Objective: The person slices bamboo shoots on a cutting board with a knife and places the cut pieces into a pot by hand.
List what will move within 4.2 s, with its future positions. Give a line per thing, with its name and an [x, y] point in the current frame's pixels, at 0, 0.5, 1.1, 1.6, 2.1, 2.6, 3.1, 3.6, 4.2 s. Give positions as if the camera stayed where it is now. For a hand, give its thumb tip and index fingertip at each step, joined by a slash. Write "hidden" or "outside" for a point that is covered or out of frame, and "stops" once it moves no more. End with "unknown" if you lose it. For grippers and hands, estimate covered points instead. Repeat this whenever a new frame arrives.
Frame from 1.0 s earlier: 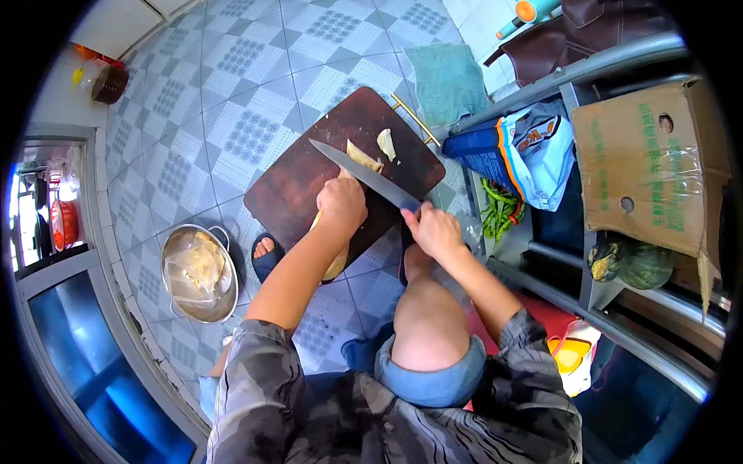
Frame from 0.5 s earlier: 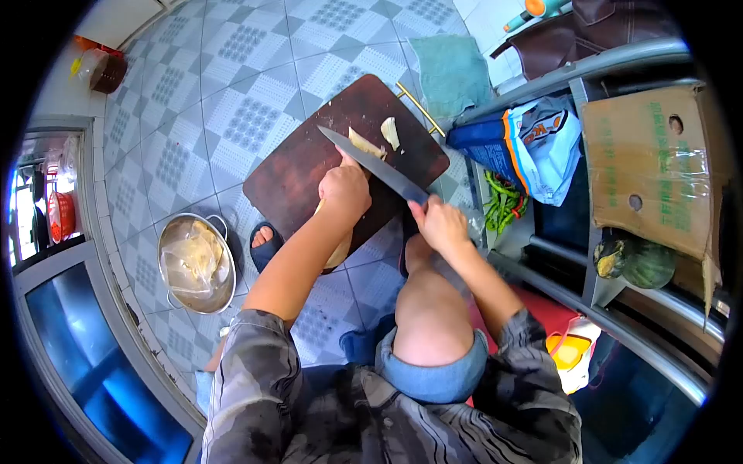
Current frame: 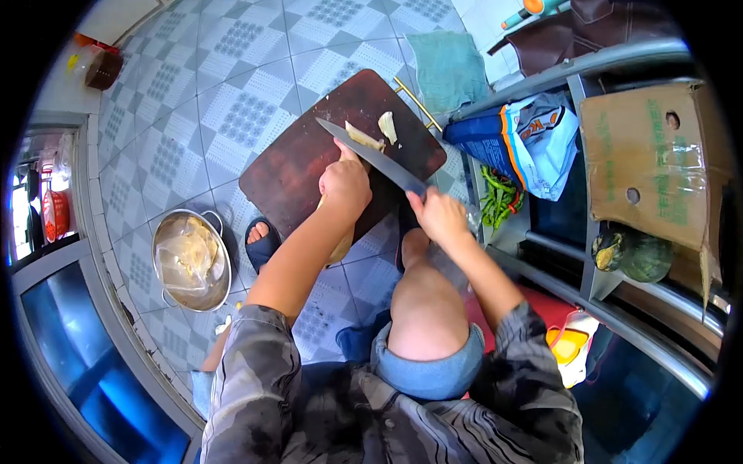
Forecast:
long kitchen knife: [387, 166] [389, 167] [381, 158] [379, 156] [379, 158] [390, 159] [420, 138] [439, 136] [374, 138]
large peeled bamboo shoot: [342, 225] [342, 221] [345, 218] [344, 217] [340, 217] [335, 210] [318, 188] [312, 176] [312, 176]
small bamboo shoot pieces: [374, 135] [374, 135] [374, 135] [374, 135] [374, 135] [374, 135] [374, 135] [373, 107] hidden
left hand: [353, 189]/[338, 153] [355, 192]/[334, 144] [354, 189]/[340, 147] [356, 189]/[329, 145] [352, 189]/[326, 142] [346, 180]/[322, 136] [372, 147]/[327, 110] [391, 115]/[382, 107] [167, 190]/[165, 186]
right hand: [405, 195]/[428, 203] [412, 197]/[434, 204] [401, 182]/[425, 188] [398, 182]/[422, 189] [404, 187]/[427, 195] [413, 186]/[436, 192] [440, 166]/[435, 201] [450, 164]/[444, 184] [381, 171]/[407, 169]

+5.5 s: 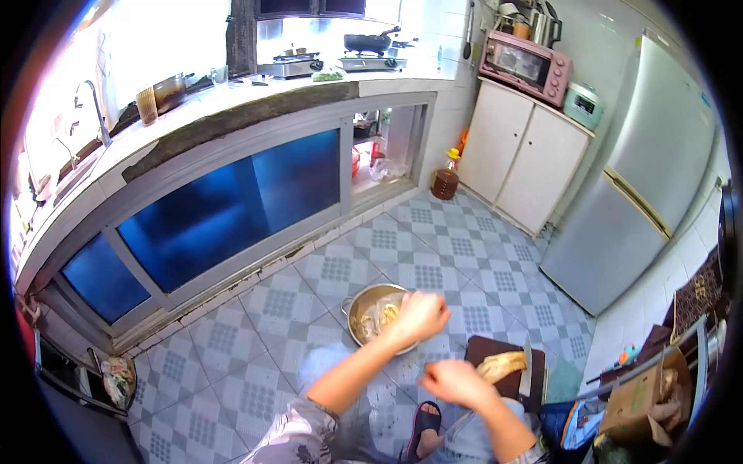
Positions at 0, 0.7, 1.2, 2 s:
left hand: [447, 312]/[438, 312] [377, 305]/[368, 301] [274, 328]/[277, 341] unknown
right hand: [423, 380]/[433, 380] [364, 354]/[368, 357] [427, 270]/[436, 270] [94, 209]/[103, 211]

